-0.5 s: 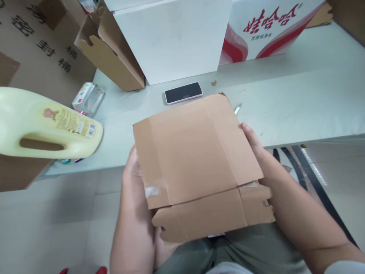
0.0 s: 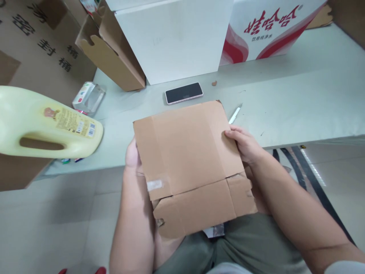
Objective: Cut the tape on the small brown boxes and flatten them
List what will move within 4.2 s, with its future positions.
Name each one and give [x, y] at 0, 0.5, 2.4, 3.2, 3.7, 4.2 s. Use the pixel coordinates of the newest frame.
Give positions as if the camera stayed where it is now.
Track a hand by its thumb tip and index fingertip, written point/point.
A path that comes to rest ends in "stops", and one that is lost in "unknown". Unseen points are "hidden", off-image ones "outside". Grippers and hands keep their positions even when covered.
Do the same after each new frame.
small brown cardboard box: [191, 166] [191, 115] [335, 63] [337, 75] [328, 105] [337, 107]
left hand: [144, 129]/[153, 134] [128, 125]/[135, 119] [119, 125]/[140, 124] [133, 120]/[151, 122] [129, 120]/[149, 121] [133, 120]/[152, 121]
right hand: [222, 132]/[220, 134] [264, 108]/[229, 118] [319, 100]/[334, 89] [321, 109]/[331, 98] [326, 139]/[327, 132] [352, 131]/[358, 138]

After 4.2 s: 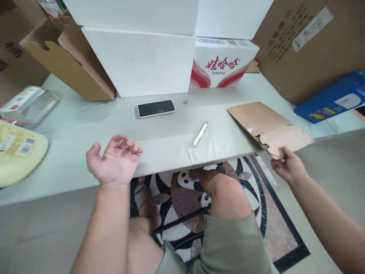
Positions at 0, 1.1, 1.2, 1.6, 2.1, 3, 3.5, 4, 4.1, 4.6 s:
small brown cardboard box: [73, 65] [73, 65] [73, 65] [73, 65] [79, 71] [146, 151] [160, 143] [165, 147] [165, 146] [171, 146]
left hand: [94, 138]/[118, 138] [105, 137]/[126, 137] [93, 140]/[119, 140] [65, 146]/[90, 148] [80, 145]/[87, 150] [28, 151]/[76, 139] [79, 132]/[112, 142] [103, 129]/[119, 131] [112, 130]/[115, 125] [125, 134]/[131, 132]
right hand: [278, 144]/[281, 149] [230, 134]/[228, 132] [232, 135]/[229, 132] [228, 134]/[227, 134] [88, 83]/[77, 75] [182, 141]/[184, 156] [188, 151]/[191, 145] [198, 150]/[198, 140] [202, 147]/[198, 145] [205, 147]/[199, 147]

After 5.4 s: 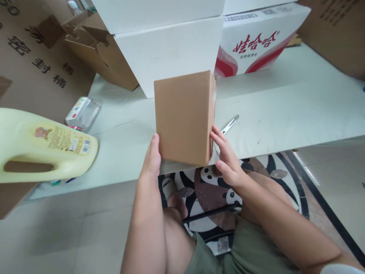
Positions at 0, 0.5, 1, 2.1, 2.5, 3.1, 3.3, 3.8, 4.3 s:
small brown cardboard box: [185, 118] [206, 121] [200, 134] [190, 147] [167, 162] [148, 170] [150, 169] [157, 164] [160, 161]
silver utility knife: [230, 125] [230, 125] [230, 125] [227, 126] [247, 118] [203, 138] [198, 138] [183, 138] [189, 139]
left hand: [155, 130]/[168, 131] [175, 139]/[179, 141] [170, 143]/[162, 133] [165, 146]/[171, 132] [170, 151]/[174, 133] stops
right hand: [215, 162]/[211, 133] [232, 154]/[223, 134] [214, 161]/[207, 150] [225, 132]/[224, 132] [239, 144]/[242, 152] [199, 157]/[202, 170] [199, 159]/[200, 172] [190, 166]/[190, 182] [196, 168]/[204, 181]

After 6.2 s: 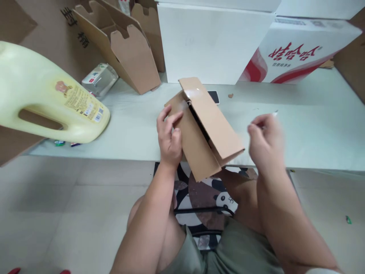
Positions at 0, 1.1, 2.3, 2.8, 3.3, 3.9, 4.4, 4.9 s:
small brown cardboard box: [202, 131] [199, 117] [180, 137] [176, 126] [206, 126] outside hidden hidden
silver utility knife: [274, 115] [247, 123] stops
left hand: [178, 129]/[182, 115] [150, 113]/[163, 120] unknown
right hand: [247, 128]/[246, 131] [224, 136]/[228, 120] [243, 126]/[240, 125] [245, 125]/[234, 124] [261, 149]/[251, 160] outside [281, 140]/[279, 134] [279, 138]/[274, 135]

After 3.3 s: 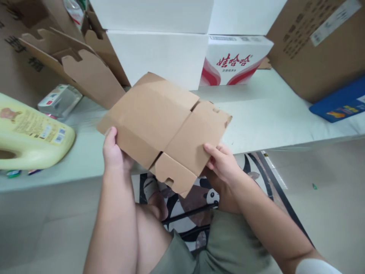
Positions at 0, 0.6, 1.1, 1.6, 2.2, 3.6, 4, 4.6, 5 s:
small brown cardboard box: [165, 131] [336, 73] hidden hidden hidden hidden hidden hidden hidden
small brown cardboard box: [77, 68] [77, 68] [77, 68] [77, 68] [82, 76] [165, 153] [171, 150] [167, 161] [169, 157]
left hand: [113, 125]/[123, 125] [133, 122]/[148, 128] [124, 124]/[140, 132] [95, 132]/[114, 138] [84, 130]/[103, 136] [67, 130]/[100, 131] unknown
right hand: [207, 142]/[209, 153] [326, 98]/[330, 109] [242, 133]/[240, 127] [239, 131]/[236, 129] [93, 83]/[72, 66] [184, 175]/[172, 168] [184, 161]/[203, 140] [194, 183]/[186, 173] [202, 179]/[199, 156]

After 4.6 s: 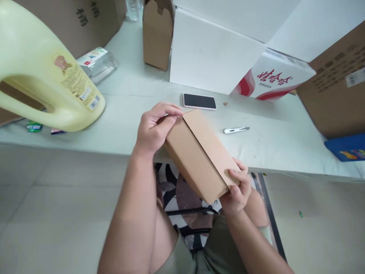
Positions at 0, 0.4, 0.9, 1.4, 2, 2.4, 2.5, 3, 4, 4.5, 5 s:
small brown cardboard box: [201, 156] [202, 153] [180, 140] [215, 134] [223, 140] [221, 140] [218, 140] [206, 138] [206, 141] [204, 139] [211, 139]
silver utility knife: [236, 130] [236, 130] [236, 130] [236, 130] [236, 130] [236, 130] [236, 130] [236, 130] [239, 130] [227, 136] [231, 137]
left hand: [178, 117]/[183, 118] [175, 114]/[182, 116] [143, 95]/[163, 105] [194, 118]/[194, 129] [225, 153]/[214, 157] [219, 146]/[210, 132] [230, 138]/[226, 122] [230, 114]/[224, 106] [234, 106]/[223, 115] stops
right hand: [233, 184]/[226, 172] [245, 183]/[244, 159] [225, 170]/[216, 150] [229, 170]/[241, 146] [272, 174]/[257, 156] [264, 172]/[255, 154] [262, 172]/[252, 154] [263, 167]/[248, 147] [229, 137]/[226, 129] [238, 148]/[237, 138] [243, 145]/[235, 145]

